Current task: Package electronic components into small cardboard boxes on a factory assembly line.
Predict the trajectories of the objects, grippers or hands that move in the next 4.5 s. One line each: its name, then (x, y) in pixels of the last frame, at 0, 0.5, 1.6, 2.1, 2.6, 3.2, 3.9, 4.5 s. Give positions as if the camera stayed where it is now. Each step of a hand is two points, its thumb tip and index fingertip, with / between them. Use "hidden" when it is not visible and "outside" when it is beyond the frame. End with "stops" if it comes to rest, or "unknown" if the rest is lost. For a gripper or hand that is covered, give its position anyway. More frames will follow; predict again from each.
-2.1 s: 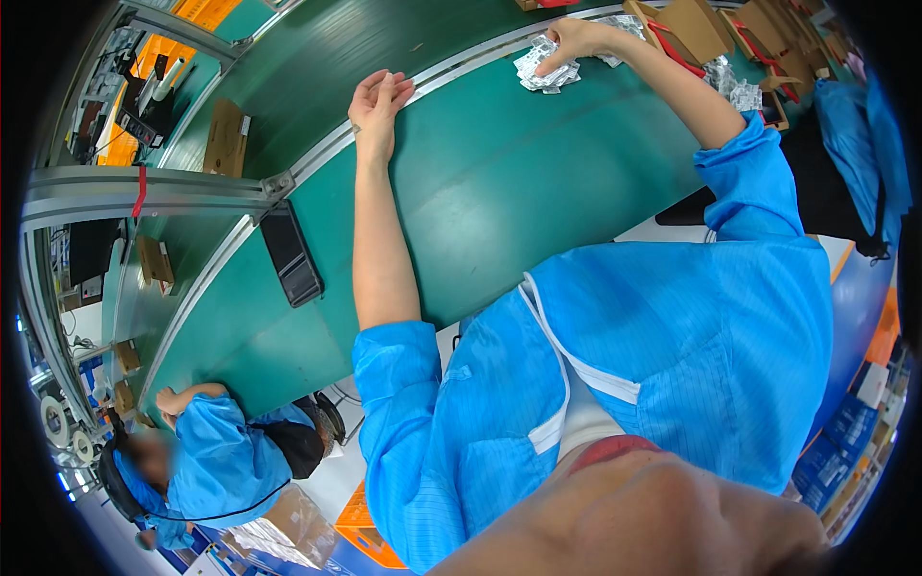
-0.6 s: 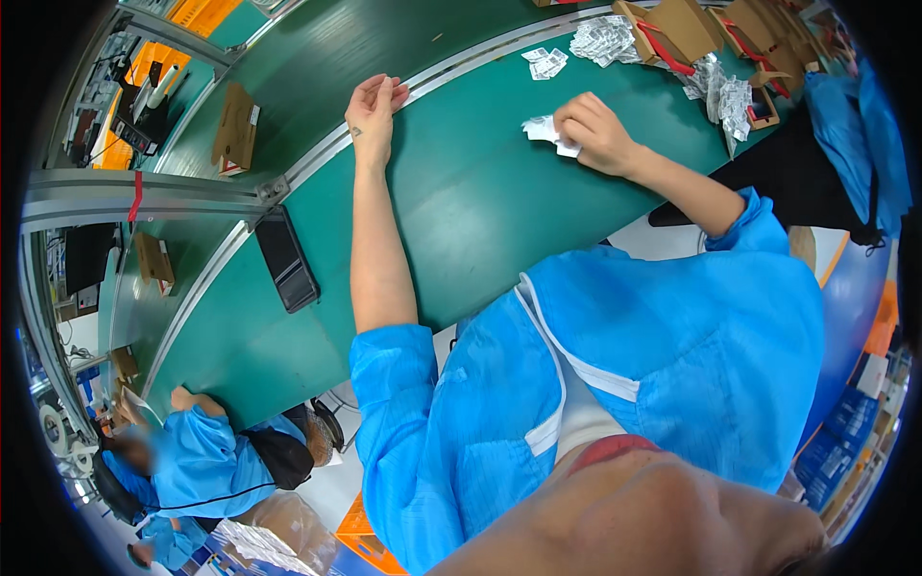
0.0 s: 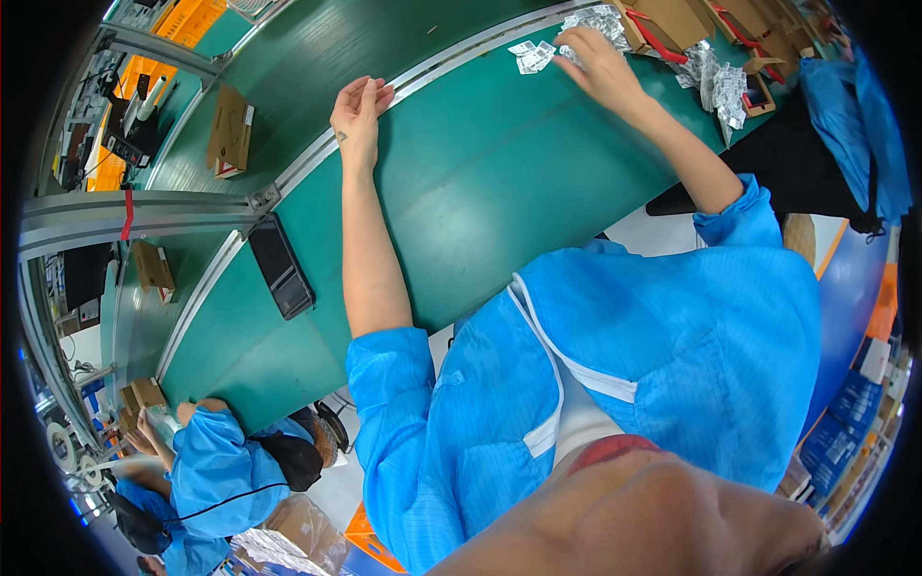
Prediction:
small bunch of white paper labels: (532, 56) (526, 58) (534, 57) (532, 61) (551, 64) hidden hidden hidden
small cardboard box: (229, 132) (229, 132) (229, 132) (229, 132) (229, 132) (229, 132) (258, 95) (237, 147)
left hand: (371, 83)/(372, 80) (372, 81)/(374, 79) (372, 81)/(373, 78) (371, 81)/(373, 78) (373, 82)/(375, 78) (374, 85)/(374, 82) (280, 126)/(279, 133) (286, 118)/(296, 89)
right hand: (556, 63)/(567, 32) (520, 63)/(526, 47) (585, 59)/(593, 52) (522, 56)/(523, 50) (575, 62)/(565, 60) (600, 25)/(606, 2) (279, 107)/(301, 75) (321, 117)/(288, 106)

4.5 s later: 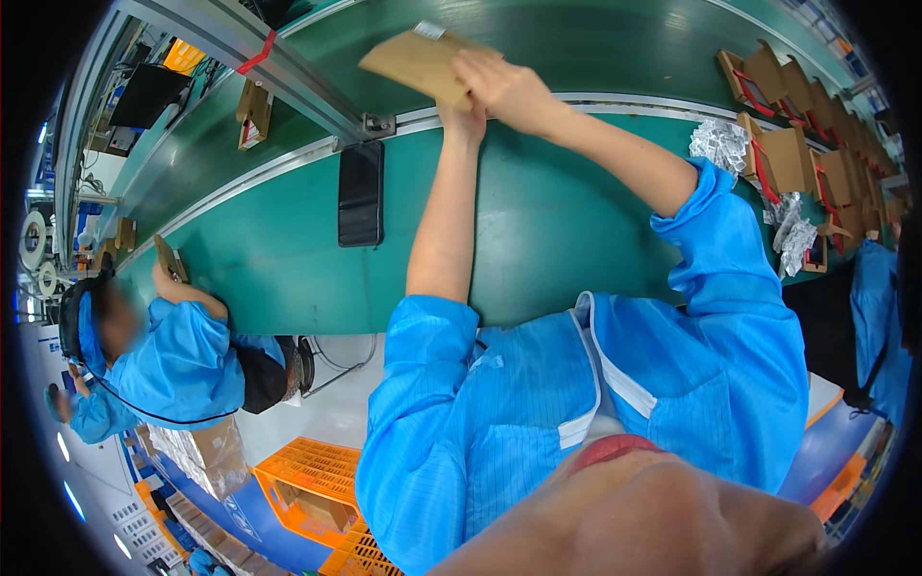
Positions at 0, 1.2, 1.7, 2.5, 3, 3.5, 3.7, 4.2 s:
small cardboard box: (422, 65) (601, 40) stops
red handheld device: hidden (475, 70) (496, 66) (553, 78) (610, 53) (719, 64) stops
left hand: (443, 69)/(461, 49) (487, 60)/(476, 73) (467, 56)/(484, 62) (509, 67)/(534, 62) (506, 62)/(511, 60) (522, 72)/(526, 70) (531, 79)/(529, 74) (586, 151)/(589, 144)
right hand: (479, 88)/(459, 61) (522, 86)/(518, 76) (717, 120)/(730, 115) (574, 97)/(553, 100) (617, 62)/(601, 68) (535, 163)/(536, 158) (532, 163)/(531, 156) (540, 171)/(536, 158)

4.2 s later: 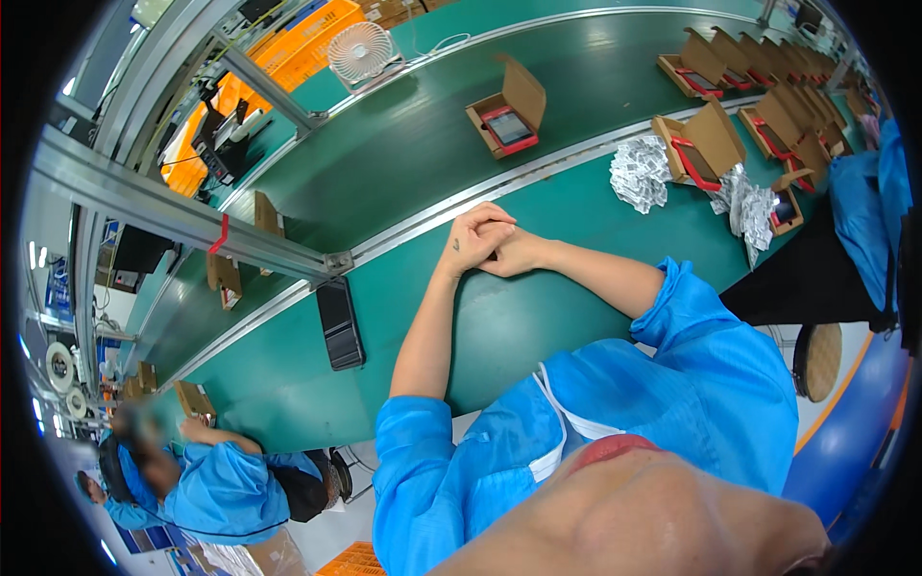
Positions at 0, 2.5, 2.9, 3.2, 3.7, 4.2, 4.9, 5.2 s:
small cardboard box: (267, 220) (267, 220) (267, 220) (267, 220) (267, 220) (267, 220) (293, 224) (316, 202)
red handheld device: hidden hidden hidden hidden hidden (308, 223) (304, 224) (329, 195)
left hand: (510, 231)/(511, 223) (506, 207)/(512, 222) (507, 208)/(513, 223) (509, 207)/(513, 223) (509, 208)/(515, 223) (394, 194)/(368, 191) (342, 229)/(333, 231) (347, 218)/(331, 220)
right hand: (478, 263)/(471, 253) (470, 254)/(472, 241) (471, 255)/(472, 243) (471, 255)/(472, 242) (471, 253)/(473, 240) (472, 255)/(481, 254) (319, 209)/(338, 198) (346, 183)/(348, 172)

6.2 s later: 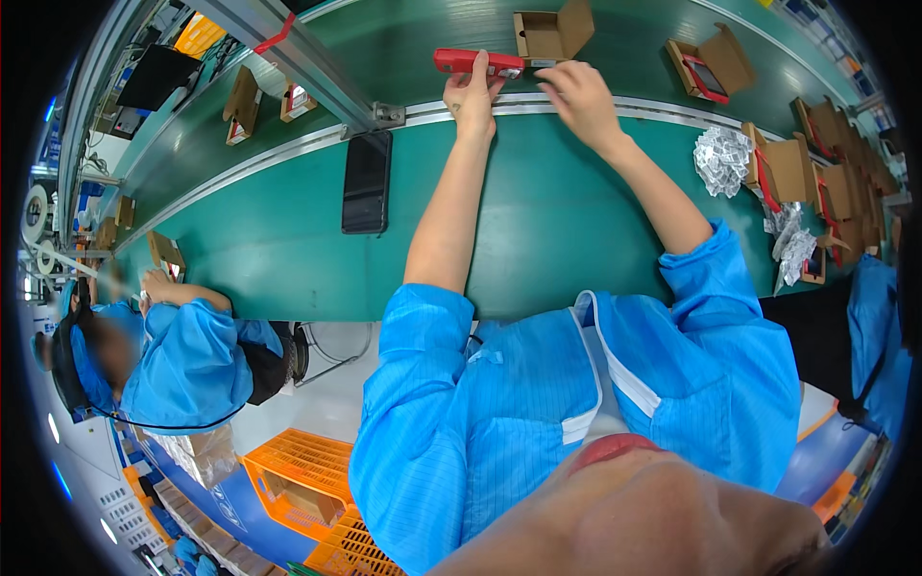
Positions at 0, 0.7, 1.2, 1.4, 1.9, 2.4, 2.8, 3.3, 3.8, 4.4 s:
red handheld device: (478, 62) (493, 60) (529, 65) (563, 67) (588, 59) (676, 67) stops
small cardboard box: (297, 101) (297, 101) (297, 101) (297, 101) (297, 101) (297, 101) (297, 101) (297, 101) (405, 44) (507, 37)
red handheld device: hidden hidden hidden hidden hidden hidden hidden hidden (383, 71) (492, 46)
left hand: (483, 55)/(473, 61) (465, 52)/(491, 53) (481, 61)/(523, 48) (505, 64)/(541, 51) (522, 67)/(542, 60) (525, 72)/(534, 74) (534, 75)/(542, 75) (464, 61)/(443, 49) (428, 44)/(420, 47) (475, 62)/(470, 56)
right hand: (553, 84)/(549, 70) (581, 130)/(581, 125) (700, 124)/(712, 113) (612, 113)/(594, 115) (596, 77)/(574, 83) (548, 139)/(553, 133) (554, 139)/(557, 133) (555, 139)/(556, 135) (553, 139)/(554, 135) (517, 50)/(523, 34)

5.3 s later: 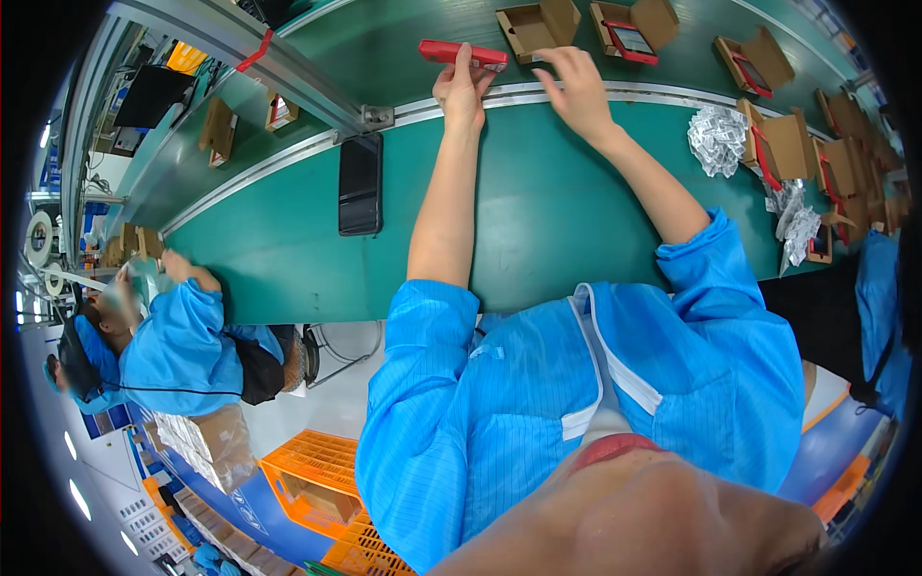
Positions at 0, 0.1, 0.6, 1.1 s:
red handheld device: (462, 55) (469, 51) (474, 57) (511, 59)
left hand: (465, 48)/(474, 58) (473, 45)/(478, 54) (468, 47)/(480, 58) (488, 48)/(526, 43)
right hand: (542, 74)/(541, 56) (525, 75)/(517, 58) (533, 123)/(538, 117) (697, 105)/(709, 94)

